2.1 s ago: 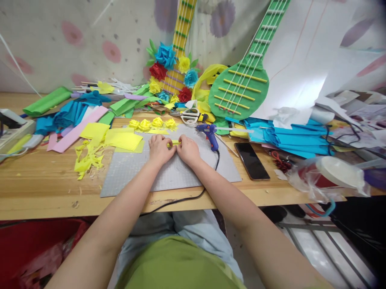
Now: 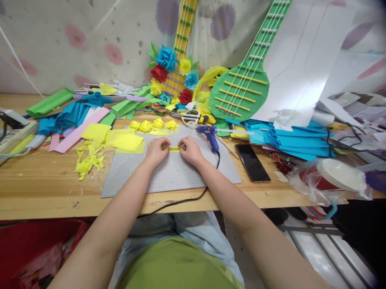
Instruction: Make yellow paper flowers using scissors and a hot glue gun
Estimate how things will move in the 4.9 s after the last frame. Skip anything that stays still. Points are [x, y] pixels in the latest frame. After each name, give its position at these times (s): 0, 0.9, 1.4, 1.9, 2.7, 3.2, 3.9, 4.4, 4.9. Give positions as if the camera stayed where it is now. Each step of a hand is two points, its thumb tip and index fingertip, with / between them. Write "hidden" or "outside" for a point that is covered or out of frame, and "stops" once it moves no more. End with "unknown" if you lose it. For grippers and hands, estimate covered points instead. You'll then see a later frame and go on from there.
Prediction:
folded yellow paper strip: [174, 149] [174, 149] [179, 144] [179, 144] [179, 145] [180, 144] stops
left hand: [167, 149]/[170, 146] [171, 151]/[170, 150] [178, 150]/[173, 147] [181, 150]/[176, 149] [181, 150]/[178, 149] [182, 150]/[178, 149] [179, 144]/[173, 150] [176, 145]/[168, 152] [178, 145]/[173, 142]
right hand: [183, 148]/[178, 147] [177, 150]/[177, 147] [178, 145]/[182, 138] [178, 144]/[182, 137] [183, 136]/[187, 134] [180, 140]/[185, 134] [181, 137]/[189, 133] [183, 136]/[191, 133] [184, 137]/[192, 133]

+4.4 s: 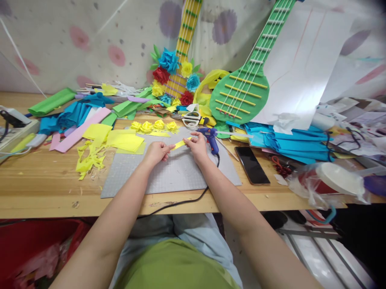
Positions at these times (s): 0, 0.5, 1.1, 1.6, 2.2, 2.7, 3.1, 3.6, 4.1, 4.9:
folded yellow paper strip: [180, 144] [180, 143] [175, 141] [161, 134] stops
yellow tissue paper sheet: [125, 141] [125, 141] [125, 141] [125, 141] [128, 142] [128, 142] [128, 133] [175, 147] stops
left hand: [176, 146]/[168, 153] [179, 147]/[173, 144] [167, 141]/[161, 138] [153, 134]/[147, 130] [130, 142]/[127, 139] [132, 140]/[129, 142] [137, 126]/[134, 127] [182, 151]/[178, 150] [167, 149]/[168, 150] [166, 147]/[162, 142]
right hand: [183, 138]/[192, 135] [185, 139]/[192, 135] [184, 140]/[189, 137] [186, 140]/[191, 137] [185, 142]/[189, 138] [185, 143]/[188, 139] [185, 143]/[187, 139] [185, 151]/[175, 140] [185, 149]/[180, 146] [182, 144]/[184, 139]

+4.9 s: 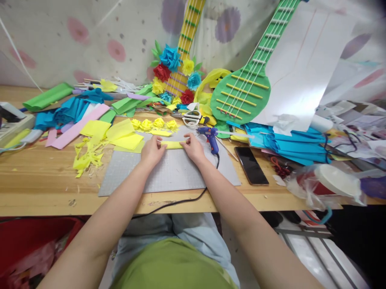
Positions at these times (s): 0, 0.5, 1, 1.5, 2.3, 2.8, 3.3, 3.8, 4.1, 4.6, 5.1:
left hand: [165, 145]/[161, 140] [164, 144]/[159, 137] [164, 145]/[160, 138] [169, 145]/[168, 144] [172, 148]/[167, 144] [166, 147]/[166, 144] [164, 146]/[161, 145] [167, 144]/[165, 143] [169, 145]/[164, 141] [171, 145]/[163, 142] [162, 144]/[163, 140]
right hand: [182, 143]/[183, 138] [180, 142]/[184, 136] [180, 142]/[184, 137] [181, 141]/[183, 138] [187, 144]/[184, 136] [179, 145]/[177, 141] [182, 144]/[178, 139] [178, 145]/[174, 139] stops

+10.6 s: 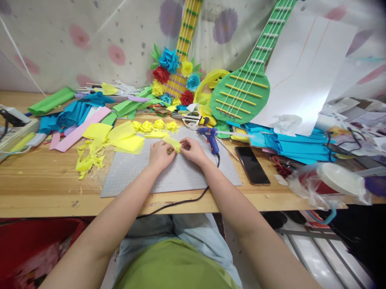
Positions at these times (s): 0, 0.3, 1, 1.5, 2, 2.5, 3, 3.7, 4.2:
left hand: [175, 151]/[174, 151] [174, 149]/[173, 151] [174, 149]/[172, 151] [174, 149]/[172, 150] [176, 149]/[175, 149] [174, 151]/[175, 149] [170, 151]/[175, 150] [165, 147]/[165, 146] [162, 150]/[166, 142]

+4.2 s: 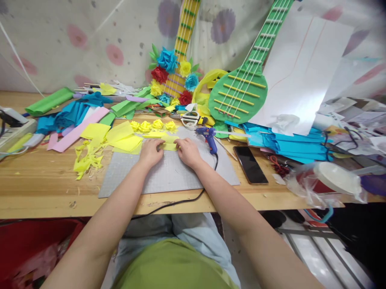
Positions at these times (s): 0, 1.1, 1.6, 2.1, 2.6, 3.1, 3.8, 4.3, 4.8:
left hand: [160, 150]/[165, 143] [169, 150]/[174, 140] [165, 150]/[171, 142] [166, 150]/[171, 148] [167, 150]/[171, 147] [167, 150]/[170, 147] [169, 151]/[174, 148] stops

